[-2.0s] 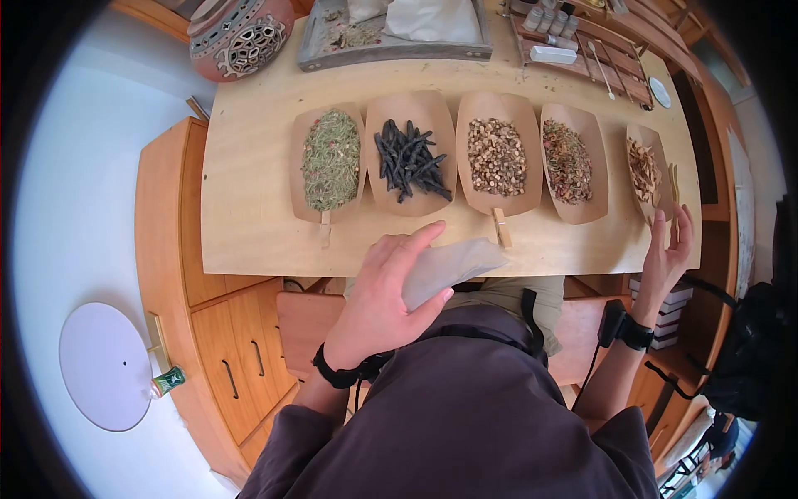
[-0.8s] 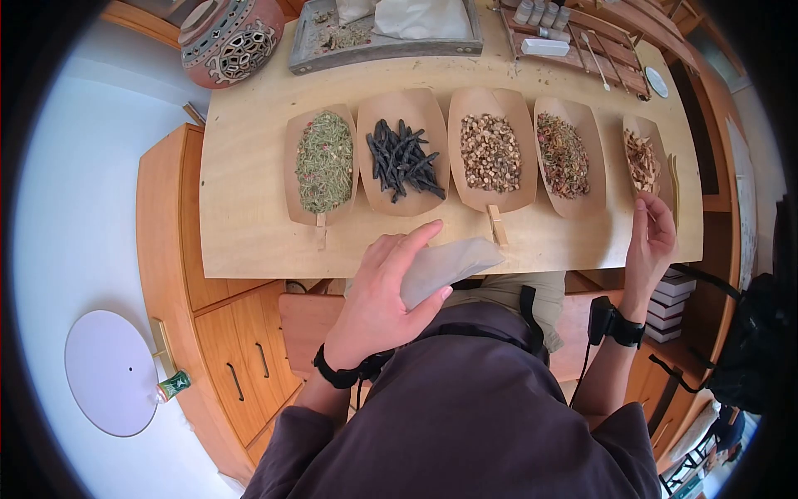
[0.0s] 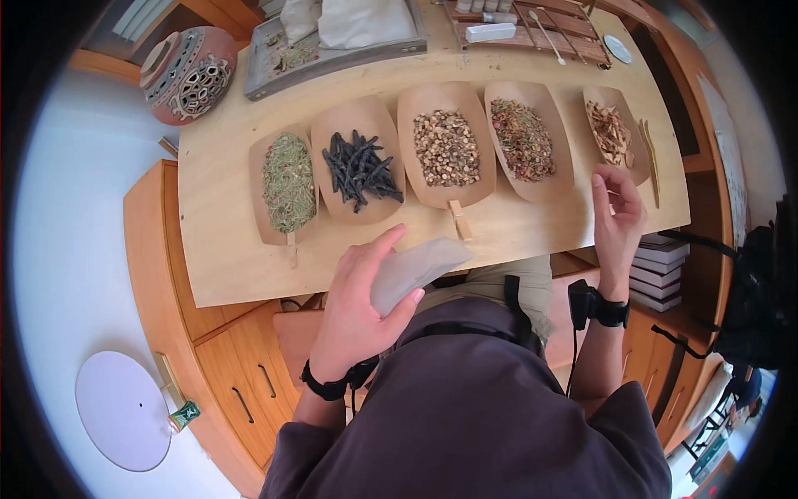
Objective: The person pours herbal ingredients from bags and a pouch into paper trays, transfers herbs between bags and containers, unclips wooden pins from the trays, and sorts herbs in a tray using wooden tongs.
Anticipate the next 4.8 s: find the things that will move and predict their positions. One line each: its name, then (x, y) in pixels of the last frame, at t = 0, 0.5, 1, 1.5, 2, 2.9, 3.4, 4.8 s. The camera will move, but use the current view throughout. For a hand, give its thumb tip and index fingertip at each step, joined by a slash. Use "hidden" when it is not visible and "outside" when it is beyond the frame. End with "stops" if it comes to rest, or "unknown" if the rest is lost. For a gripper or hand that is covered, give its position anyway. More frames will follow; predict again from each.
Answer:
brown paper tray without a clip: (527, 141) (527, 141) (529, 126) (529, 123) (538, 130) (541, 144) (552, 148) (486, 220)
left hand: (411, 292)/(401, 230) (416, 294)/(404, 231) (416, 294)/(404, 230) (415, 294)/(402, 232) (415, 294)/(400, 231) (419, 291)/(404, 231) (423, 289)/(408, 228) (435, 289)/(421, 242)
right hand: (598, 179)/(597, 172) (530, 203)/(569, 157) (537, 185)/(571, 149) (524, 168)/(581, 118) (543, 167)/(572, 137) (554, 184)/(581, 151) (569, 188)/(593, 160) (536, 273)/(555, 168)

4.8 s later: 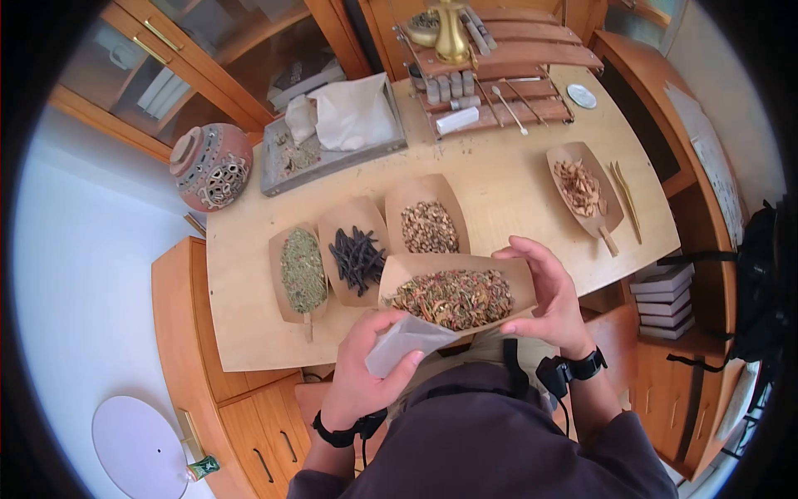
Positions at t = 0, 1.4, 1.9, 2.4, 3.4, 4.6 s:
translucent white filter bag: (407, 343) (406, 321) (396, 314) (398, 326) (401, 331) (420, 334)
brown paper tray without a clip: (456, 294) (509, 256) (507, 283) (501, 289) (485, 313) (491, 305)
left hand: (416, 354)/(402, 318) (410, 336)/(384, 282) (405, 317)/(379, 272) (397, 339)/(375, 290) (424, 340)/(415, 295) (432, 320)/(447, 282)
right hand: (500, 333)/(509, 241) (521, 282)/(523, 221) (531, 310)/(533, 242) (524, 315)/(525, 246) (491, 335)/(500, 284) (476, 325)/(484, 284)

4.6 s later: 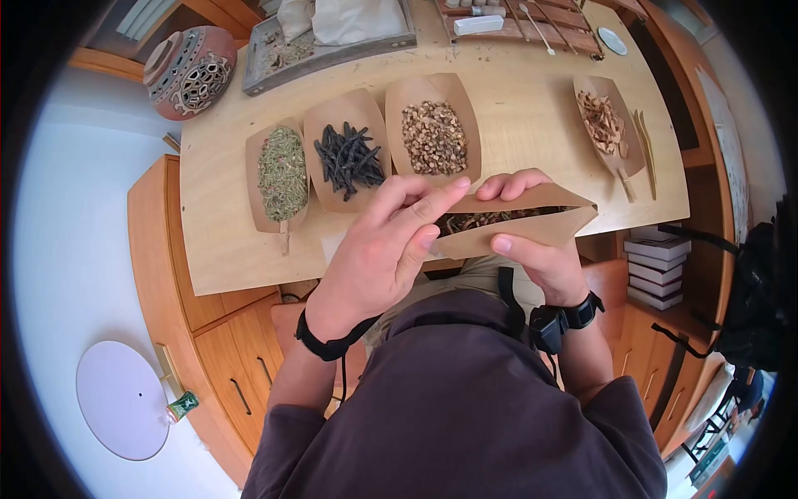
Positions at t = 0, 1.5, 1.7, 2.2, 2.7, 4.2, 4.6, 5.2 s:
translucent white filter bag: (424, 245) (435, 249) (434, 254) (434, 232) (442, 227) (442, 230) (438, 228) (425, 235)
brown paper tray without a clip: (511, 221) (519, 227) (521, 225) (522, 225) (523, 224) (537, 213) (514, 215) (441, 241)
left hand: (440, 229)/(463, 182) (468, 279)/(484, 183) (463, 271)/(480, 211) (449, 266)/(468, 254) (466, 271)/(482, 266) (423, 271)/(393, 195) (425, 266)/(393, 197) (434, 261)/(394, 183)

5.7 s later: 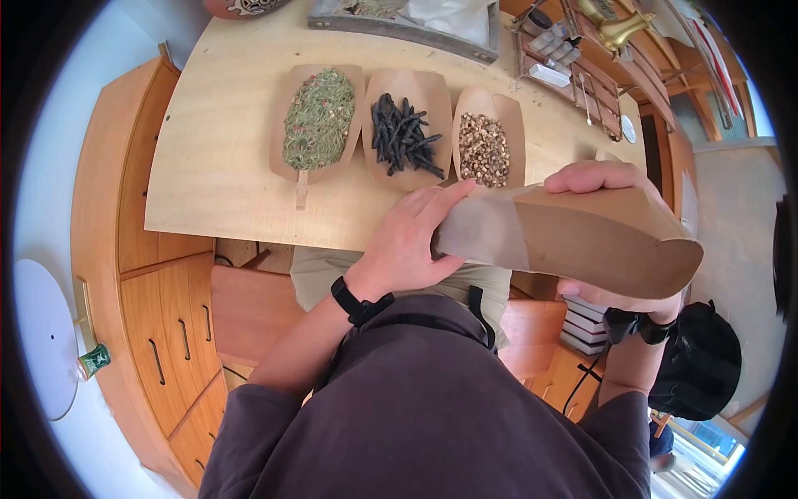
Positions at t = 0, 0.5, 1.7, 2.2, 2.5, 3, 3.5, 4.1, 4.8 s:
translucent white filter bag: (481, 230) (491, 232) (457, 221) (466, 258) (497, 307) (509, 295) (529, 272) (538, 254) (520, 259)
brown paper tray without a clip: (596, 240) (639, 204) (555, 194) stops
left hand: (454, 252)/(467, 184) (460, 249)/(473, 184) (453, 243)/(454, 188) (475, 300)/(490, 264) (495, 349)/(516, 304) (484, 326)/(509, 257) (502, 324)/(500, 225) (499, 296)/(504, 257) (508, 314)/(506, 199)
right hand: (560, 303)/(569, 188) (650, 248)/(655, 187) (559, 259)/(590, 233) (544, 301)/(550, 280) (543, 314)/(545, 286) (561, 280)/(556, 267) (571, 270)/(578, 268) (584, 246)/(589, 250) (552, 236)/(547, 209)

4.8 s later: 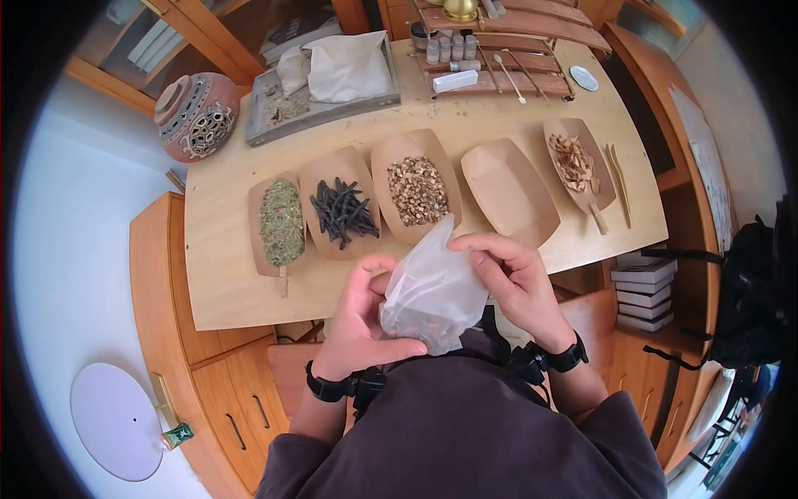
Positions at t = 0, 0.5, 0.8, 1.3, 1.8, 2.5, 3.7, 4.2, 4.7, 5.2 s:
translucent white filter bag: (433, 293) (434, 291) (437, 298) (444, 279) (668, 117) (516, 180) (574, 165) (589, 8) outside outside
brown paper tray without a clip: (510, 192) (510, 192) (510, 192) (510, 192) (510, 192) (510, 192) (566, 170) (588, 27) (576, 17) (572, 16)
left hand: (425, 349)/(400, 244) (438, 332)/(411, 237) (439, 330)/(418, 257) (446, 306)/(422, 259) (391, 281)/(390, 267) (382, 278)/(384, 270) (375, 279)/(377, 273) stops
right hand: (474, 254)/(457, 231) (465, 306)/(431, 280) (472, 312)/(436, 284) (446, 308)/(453, 237) (635, 151)/(692, 108) (521, 218)/(517, 176) (602, 204)/(589, 197) (627, 48)/(617, 45) (602, 14)/outside (576, 22)/outside

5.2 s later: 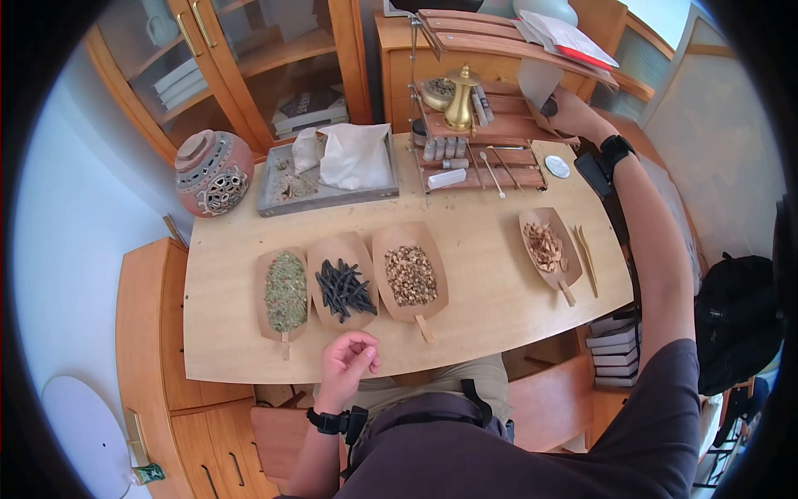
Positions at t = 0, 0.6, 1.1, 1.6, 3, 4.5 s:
brown paper tray without a clip: (549, 112) (550, 115) (549, 114) (546, 115) (558, 129) hidden
right hand: (551, 119)/(540, 93) (543, 94)/(554, 84) (525, 93)/(520, 82) (523, 101)/(516, 87) (479, 373)/(477, 367) (618, 251)/(622, 235)

